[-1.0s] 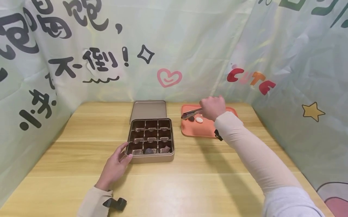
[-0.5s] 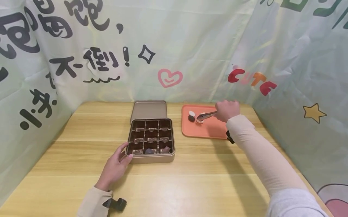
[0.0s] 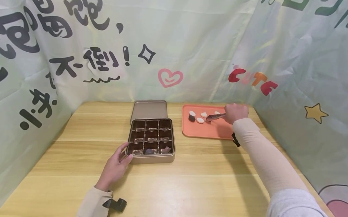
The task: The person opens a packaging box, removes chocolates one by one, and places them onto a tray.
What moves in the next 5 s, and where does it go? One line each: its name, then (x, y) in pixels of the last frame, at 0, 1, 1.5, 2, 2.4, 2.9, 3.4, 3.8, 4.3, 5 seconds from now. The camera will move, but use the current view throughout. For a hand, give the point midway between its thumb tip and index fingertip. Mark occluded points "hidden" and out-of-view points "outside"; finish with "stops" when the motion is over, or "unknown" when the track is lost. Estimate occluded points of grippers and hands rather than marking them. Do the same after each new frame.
metal tongs: (217, 116) (205, 115) (188, 120) (169, 132) (156, 142) (153, 145) (153, 140) (159, 132) (184, 120) (217, 117)
round near-black chocolate: (150, 151) (150, 151) (150, 151) (150, 151) (150, 151) (149, 151) (148, 146) (151, 139) (174, 125) (208, 118)
right hand: (229, 116) (218, 119) (201, 122) (182, 131) (170, 137) (162, 135) (165, 133) (172, 129) (197, 121) (230, 119)

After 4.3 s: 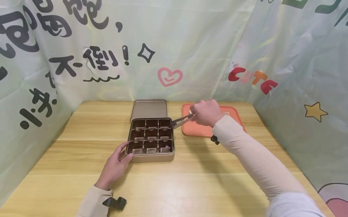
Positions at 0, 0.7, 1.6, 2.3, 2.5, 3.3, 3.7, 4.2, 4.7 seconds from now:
metal tongs: (184, 119) (217, 116) (223, 114) (186, 126) (179, 133) (168, 143) (168, 140) (174, 127) hidden
round near-black chocolate: (173, 124) (207, 117) (217, 120) stops
square milk chocolate: (165, 148) (165, 148) (165, 148) (165, 148) (165, 148) (165, 148) (164, 147) (166, 134) hidden
right hand: (196, 120) (230, 118) (234, 119) (199, 126) (192, 131) (174, 132) (175, 126) (186, 123) unknown

